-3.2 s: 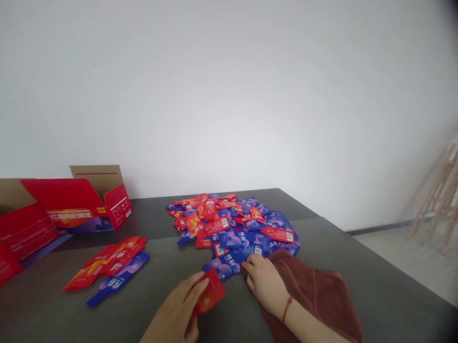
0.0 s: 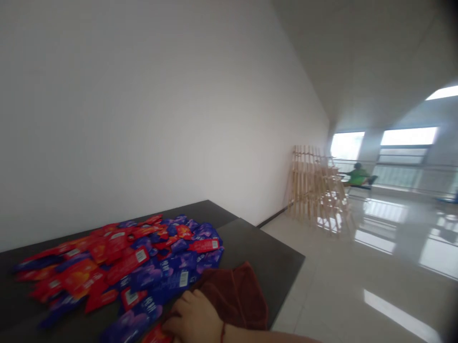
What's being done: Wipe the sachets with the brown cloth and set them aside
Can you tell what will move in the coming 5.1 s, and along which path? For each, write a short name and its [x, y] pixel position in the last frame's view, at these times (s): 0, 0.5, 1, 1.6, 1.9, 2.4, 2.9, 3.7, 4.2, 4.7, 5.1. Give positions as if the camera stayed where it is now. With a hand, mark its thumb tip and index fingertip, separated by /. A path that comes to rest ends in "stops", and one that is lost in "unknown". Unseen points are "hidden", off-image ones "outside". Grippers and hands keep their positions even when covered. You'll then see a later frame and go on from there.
brown cloth: [233, 295] [242, 297] [234, 300] [230, 302] [242, 294] [242, 290] [247, 291] [225, 301] [239, 288] [222, 304] [233, 296]
red sachet: [156, 334] outside outside outside [169, 341] [169, 341] [178, 331] outside [167, 336] outside outside
right hand: outside/[162, 333] [190, 326]/[176, 326] [179, 332]/[167, 333] outside [199, 317]/[186, 319] [198, 322]/[181, 323] [206, 305]/[192, 301] outside [198, 314]/[183, 315] outside [176, 338]/[161, 341]

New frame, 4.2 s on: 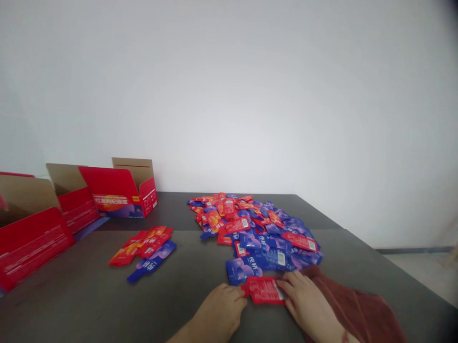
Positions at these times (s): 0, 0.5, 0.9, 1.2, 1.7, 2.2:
brown cloth: [351, 307] [326, 307] [342, 309] [327, 307] [323, 306] [364, 315]
red sachet: [264, 291] [248, 290] [257, 292] [252, 292] [251, 285] [265, 289]
left hand: [242, 316]/[251, 311] [238, 310]/[247, 305] [238, 302]/[251, 289] [236, 304]/[250, 292] [238, 302]/[250, 292] [238, 299]/[249, 289]
right hand: [291, 294]/[276, 285] [258, 308]/[245, 296] [272, 298]/[260, 291] [263, 301]/[253, 292] [256, 311]/[246, 300] [297, 296]/[281, 289]

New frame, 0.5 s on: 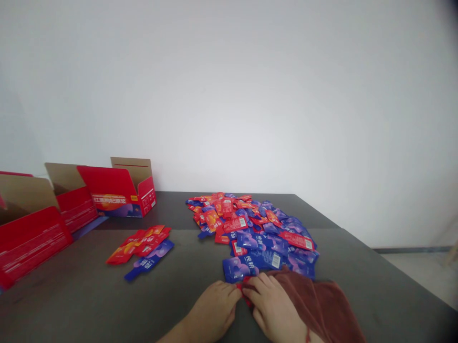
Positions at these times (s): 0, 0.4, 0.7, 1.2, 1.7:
brown cloth: [321, 305] [336, 307] [322, 305] [318, 304] [358, 313]
red sachet: [245, 289] [253, 291] [248, 291] [247, 284] [262, 288]
left hand: [234, 309]/[244, 304] [234, 301]/[247, 288] [232, 303]/[246, 291] [235, 301]/[246, 291] [235, 298]/[246, 288]
right hand: [254, 306]/[241, 295] [268, 297]/[257, 289] [260, 300]/[249, 291] [252, 309]/[242, 299] [293, 295]/[278, 288]

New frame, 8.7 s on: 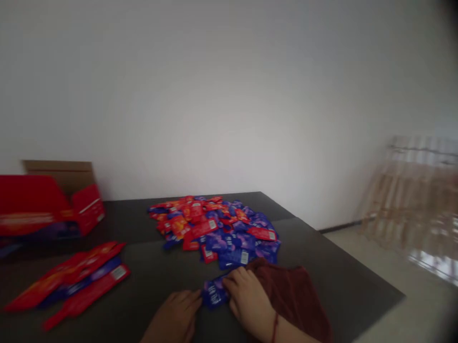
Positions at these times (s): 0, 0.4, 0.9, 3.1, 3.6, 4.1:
brown cloth: [290, 295] [271, 286] [272, 289] [274, 283] [271, 289] [267, 295]
blue sachet: [215, 293] [207, 294] [205, 296] hidden hidden [213, 279]
right hand: [227, 294]/[221, 287] [217, 304]/[207, 293] [215, 297]/[208, 289] [215, 289]/[222, 269] unknown

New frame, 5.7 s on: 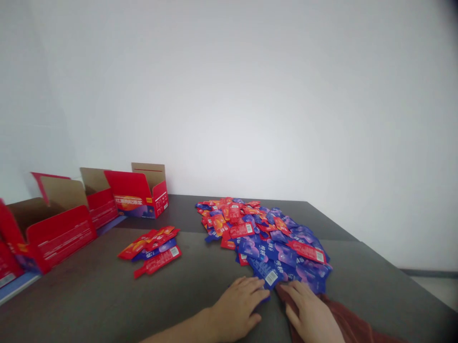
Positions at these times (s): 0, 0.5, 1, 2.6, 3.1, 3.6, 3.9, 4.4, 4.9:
brown cloth: [347, 324] [333, 309] [346, 320] hidden hidden outside [323, 342] [313, 338] [328, 337]
blue sachet: [263, 294] [199, 251] [172, 254] stops
red sachet: [219, 225] [219, 225] [217, 222] hidden hidden [252, 297] [237, 302] [245, 293] [239, 301]
left hand: [257, 320]/[269, 296] [189, 268]/[204, 260] [230, 240]/[223, 221] unknown

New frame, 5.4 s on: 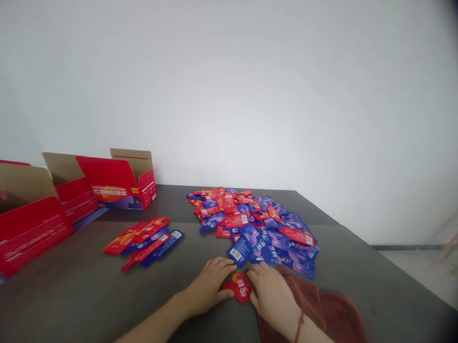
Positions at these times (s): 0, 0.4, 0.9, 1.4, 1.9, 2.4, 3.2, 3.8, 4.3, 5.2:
brown cloth: [318, 305] [330, 305] [336, 307] [343, 312] [314, 301] [307, 299] [332, 305] [319, 292] stops
red sachet: [239, 285] [246, 285] [252, 286] [251, 274] [234, 289] [239, 279] [246, 281] [227, 267] [218, 267] [180, 238]
left hand: [234, 297]/[240, 271] [235, 298]/[241, 274] [244, 301]/[239, 281] [246, 292]/[244, 290] [223, 283]/[230, 272] [233, 298]/[242, 274] [227, 287]/[240, 277] [210, 299]/[226, 286] [224, 291]/[236, 265] [231, 268]/[235, 243]
right hand: [254, 289]/[248, 285] [272, 309]/[253, 296] [275, 284]/[264, 272] [286, 274]/[277, 260] [246, 289]/[238, 279] [246, 303]/[233, 290] [269, 285]/[255, 271] [275, 276]/[263, 262] stops

